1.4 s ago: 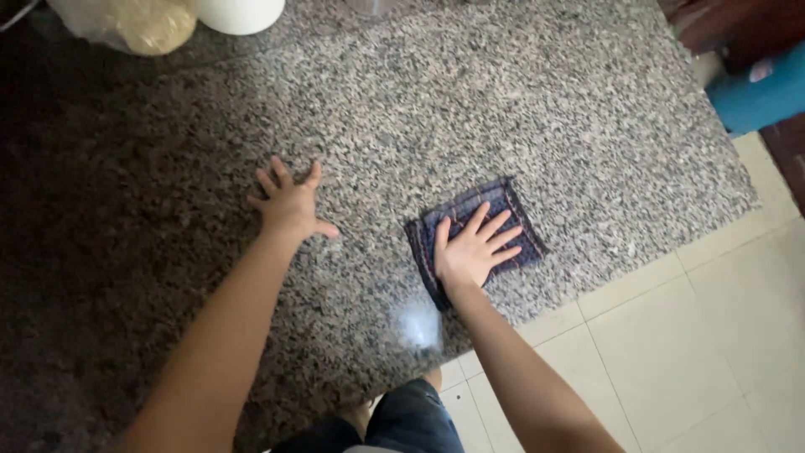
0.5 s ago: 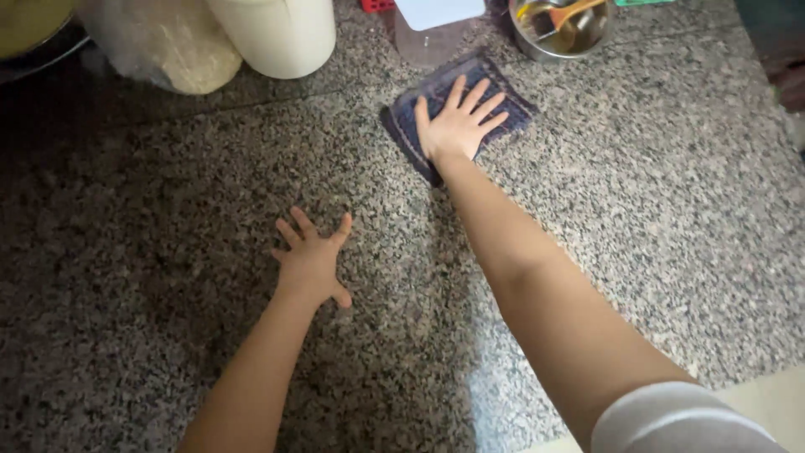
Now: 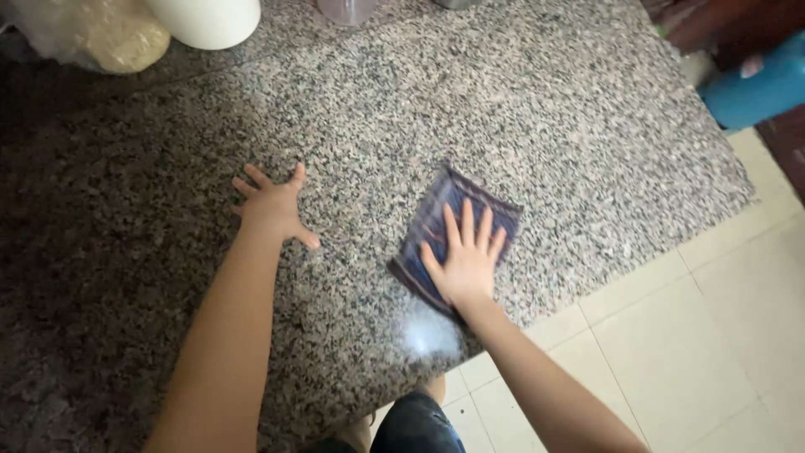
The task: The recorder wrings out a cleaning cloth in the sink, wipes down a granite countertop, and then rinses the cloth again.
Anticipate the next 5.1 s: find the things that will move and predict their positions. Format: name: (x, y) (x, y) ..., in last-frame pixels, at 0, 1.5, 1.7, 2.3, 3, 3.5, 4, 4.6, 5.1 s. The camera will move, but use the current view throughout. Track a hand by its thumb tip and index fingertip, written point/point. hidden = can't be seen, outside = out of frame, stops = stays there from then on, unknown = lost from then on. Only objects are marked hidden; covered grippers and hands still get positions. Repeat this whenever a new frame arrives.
dark blue cleaning cloth: (455, 242) (355, 135) (380, 203) (380, 290) (402, 287) (377, 280) (378, 305) (295, 130) (309, 181)
left hand: (316, 245)/(300, 165) (313, 260)/(298, 176) (324, 261)/(303, 188) (365, 297)/(354, 269) (412, 283)/(391, 282) (387, 279)/(373, 248) (376, 312)/(370, 275) (297, 120)/(277, 98) (310, 180)/(288, 154)
right hand: (425, 248)/(447, 208) (321, 140)/(353, 103) (347, 206)/(377, 173) (386, 291)/(390, 257) (402, 282)/(397, 245) (386, 270)/(381, 234) (379, 303)/(371, 266) (297, 120)/(293, 88) (313, 176)/(313, 141)

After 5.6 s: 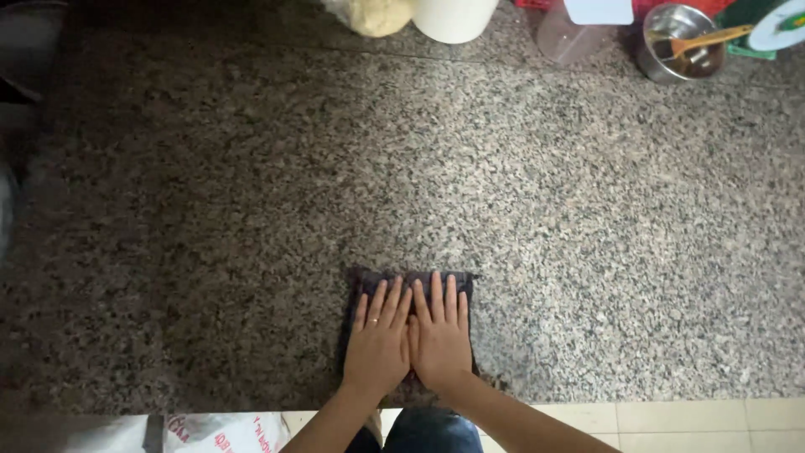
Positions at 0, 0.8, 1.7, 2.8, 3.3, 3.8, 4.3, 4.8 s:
dark blue cleaning cloth: (409, 327) (394, 115) (432, 144) (532, 118) (517, 171) (640, 174) (563, 117) (664, 170)
left hand: (411, 329)/(409, 291) (395, 114)/(394, 82) (440, 145)/(435, 116) (551, 118)/(543, 93) (520, 173)/(528, 143) (649, 174)/(657, 152) (572, 118)/(574, 94) (675, 171)/(679, 150)
right hand: (411, 320)/(418, 283) (401, 109)/(406, 80) (444, 143)/(442, 110) (545, 119)/(550, 95) (525, 170)/(534, 134) (647, 182)/(665, 157) (572, 121)/(584, 89) (672, 176)/(694, 153)

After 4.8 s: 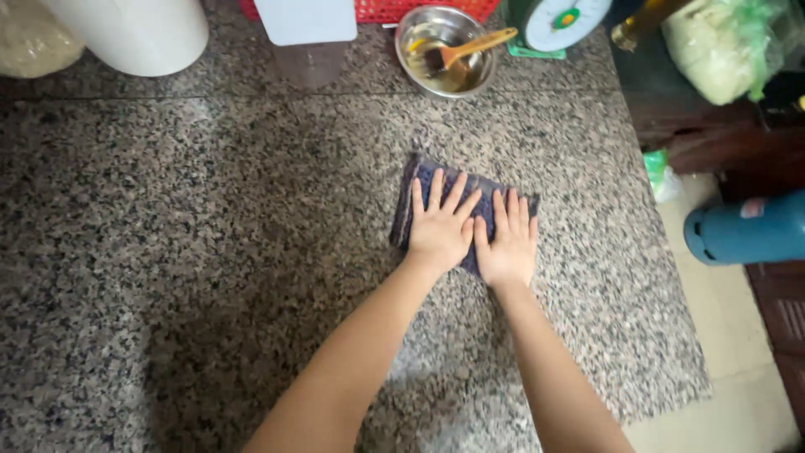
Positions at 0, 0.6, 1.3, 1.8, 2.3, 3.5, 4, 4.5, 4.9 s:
dark blue cleaning cloth: (465, 216) (350, 450) (479, 428) (559, 255) (554, 140) outside outside outside outside
left hand: (471, 220)/(476, 193) outside/(350, 415) (489, 443)/(494, 397) (567, 260)/(569, 226) (559, 152)/(556, 120) outside outside outside outside
right hand: (475, 222)/(495, 192) (365, 441)/(386, 392) (493, 433)/(513, 390) (570, 255)/(586, 222) (572, 144)/(583, 112) outside outside outside outside

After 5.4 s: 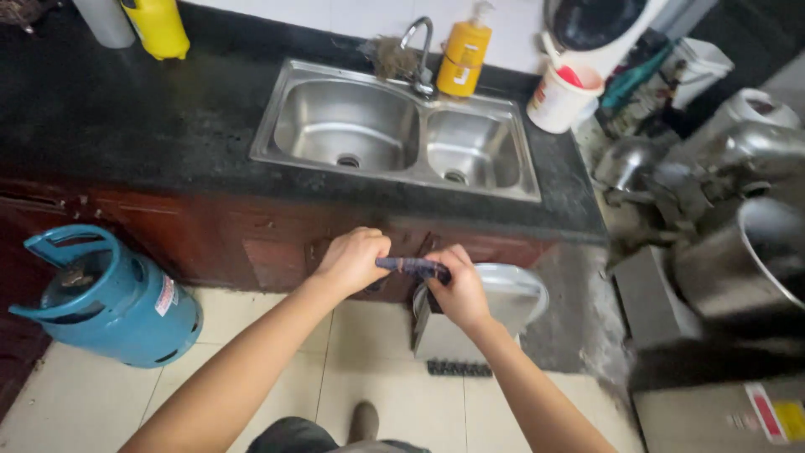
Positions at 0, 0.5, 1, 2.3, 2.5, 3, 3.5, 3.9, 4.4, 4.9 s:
dark blue cleaning cloth: (411, 268) (400, 126) (398, 126) (435, 113) (439, 113) (429, 102) (438, 120) (441, 112) (434, 93) (433, 103)
chrome faucet handle: (424, 88) (424, 88) (424, 88) (473, 58) (465, 30) stops
left hand: (385, 272)/(375, 260) (388, 122)/(387, 115) (409, 119)/(417, 120) (437, 93)/(443, 98) (438, 89)/(442, 106) (435, 97)/(441, 100) (442, 116)/(450, 124) (442, 110)/(451, 117) (424, 87)/(439, 93) (436, 114)/(442, 117)
right hand: (428, 279)/(426, 262) (421, 131)/(424, 99) (411, 102)/(405, 113) (493, 102)/(494, 105) (478, 124)/(479, 119) (431, 100)/(437, 99) (461, 101)/(461, 97) (459, 100)/(461, 93) (430, 100)/(436, 108) (430, 92)/(435, 94)

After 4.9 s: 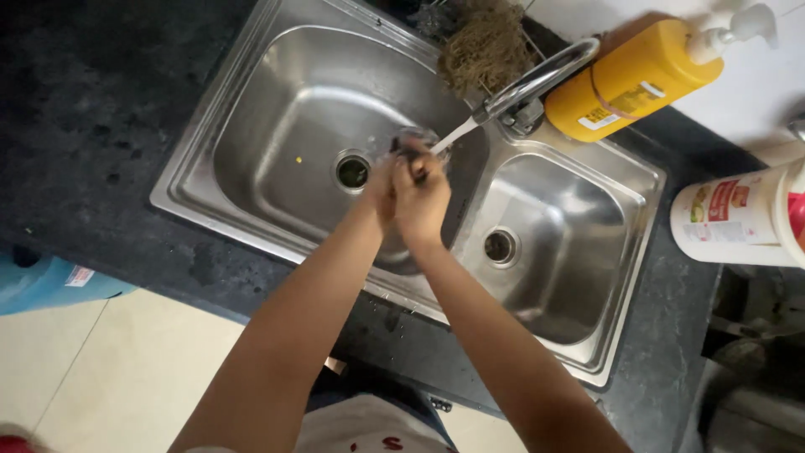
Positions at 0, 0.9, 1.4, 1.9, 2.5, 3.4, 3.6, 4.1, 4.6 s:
dark blue cleaning cloth: (413, 151) (404, 165) (410, 157) (409, 161) (386, 183) (405, 206) (426, 175) (421, 182) (433, 191)
chrome faucet handle: (526, 115) (526, 115) (526, 115) (526, 115) (526, 115) (526, 115) (526, 115) (528, 159) (529, 174)
left hand: (416, 154)/(426, 157) (392, 138)/(394, 150) (423, 156)/(428, 153) (413, 165)/(426, 159) (401, 146)/(422, 157) (388, 174)/(394, 186) (434, 178)/(433, 172) (452, 191)/(431, 164) (460, 187)/(429, 192)
right hand: (407, 153)/(414, 163) (397, 182)/(408, 155) (403, 146)/(423, 128) (390, 157)/(405, 147) (355, 191)/(372, 189) (432, 188)/(438, 188) (526, 184)/(534, 183) (543, 160)/(535, 157) (438, 204)/(441, 183)

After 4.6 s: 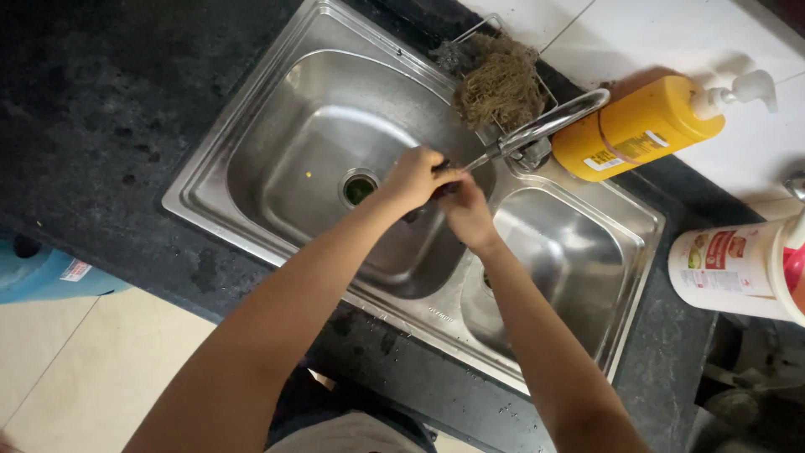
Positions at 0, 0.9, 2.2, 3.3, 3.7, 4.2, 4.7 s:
dark blue cleaning cloth: (438, 184) (428, 227) (442, 181) (452, 185) (448, 185) (463, 210) (440, 198)
chrome faucet handle: (535, 152) (535, 152) (535, 152) (550, 162) stops
left hand: (465, 179)/(434, 184) (436, 168)/(441, 187) (412, 190)/(434, 209) (467, 168)/(470, 175) (467, 172)/(469, 177) (471, 190)/(481, 181) (453, 216)/(447, 231)
right hand: (442, 197)/(444, 176) (456, 151)/(451, 161) (464, 153)/(451, 172) (555, 165)/(556, 159) (548, 167)/(549, 157) (477, 170)/(471, 156) (434, 151)/(430, 167)

